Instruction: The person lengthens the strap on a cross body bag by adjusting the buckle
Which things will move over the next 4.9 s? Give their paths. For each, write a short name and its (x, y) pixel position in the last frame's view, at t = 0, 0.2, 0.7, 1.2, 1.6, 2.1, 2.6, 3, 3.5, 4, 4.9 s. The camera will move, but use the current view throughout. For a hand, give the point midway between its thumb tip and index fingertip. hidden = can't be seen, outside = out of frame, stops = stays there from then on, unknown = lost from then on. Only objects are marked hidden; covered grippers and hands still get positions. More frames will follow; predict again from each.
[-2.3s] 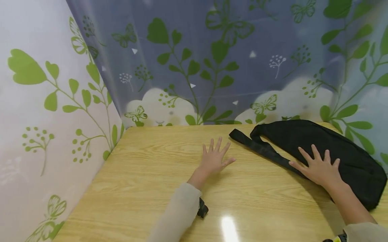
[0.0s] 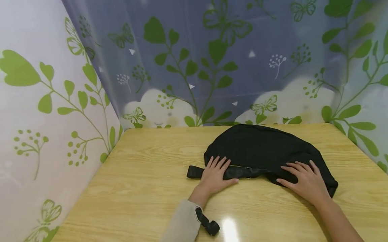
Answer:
black crossbody bag with strap: (269, 154) (269, 153) (263, 154) (252, 152) (240, 150) (232, 148) (221, 149) (218, 149) (213, 146) stops
left hand: (232, 167) (231, 165) (223, 166) (215, 168) (216, 167) (228, 164) (219, 163) unknown
right hand: (276, 171) (283, 168) (278, 172) (265, 168) (249, 164) (240, 164) (254, 168) (253, 167) (246, 164) (245, 163) (246, 166)

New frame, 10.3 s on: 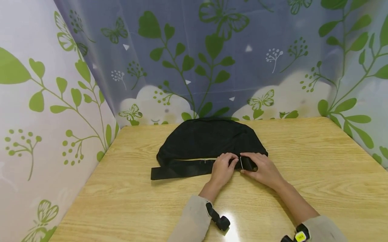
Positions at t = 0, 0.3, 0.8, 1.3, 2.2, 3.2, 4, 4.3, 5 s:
right hand: (239, 162) (243, 159) (244, 158) (243, 159) (248, 155) (244, 159) (248, 155) (250, 152) (239, 157)

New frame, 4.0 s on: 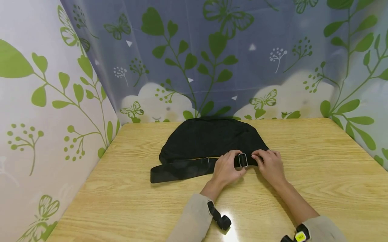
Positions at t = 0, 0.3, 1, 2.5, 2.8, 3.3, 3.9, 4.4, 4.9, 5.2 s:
left hand: (240, 158) (240, 158) (234, 154) (235, 154) (234, 154) (234, 153) (236, 153) (242, 160) stops
right hand: (250, 154) (252, 152) (241, 157) (241, 159) (242, 158) stops

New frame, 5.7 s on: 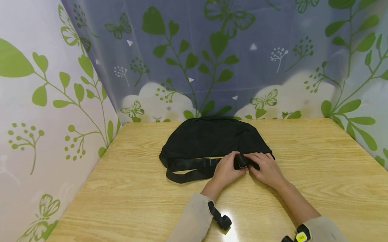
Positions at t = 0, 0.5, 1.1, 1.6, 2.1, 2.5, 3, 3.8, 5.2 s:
left hand: (242, 159) (240, 159) (237, 154) (242, 159) (243, 159) (242, 159) (240, 157) (240, 159) (234, 153)
right hand: (244, 159) (249, 155) (258, 149) (246, 155) (244, 156) (245, 155) (250, 155) (240, 160) (243, 155)

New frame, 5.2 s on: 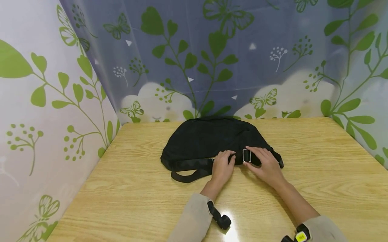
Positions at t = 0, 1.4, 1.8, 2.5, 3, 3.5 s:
left hand: (233, 153) (235, 153) (233, 152) (237, 153) (235, 152) (240, 158)

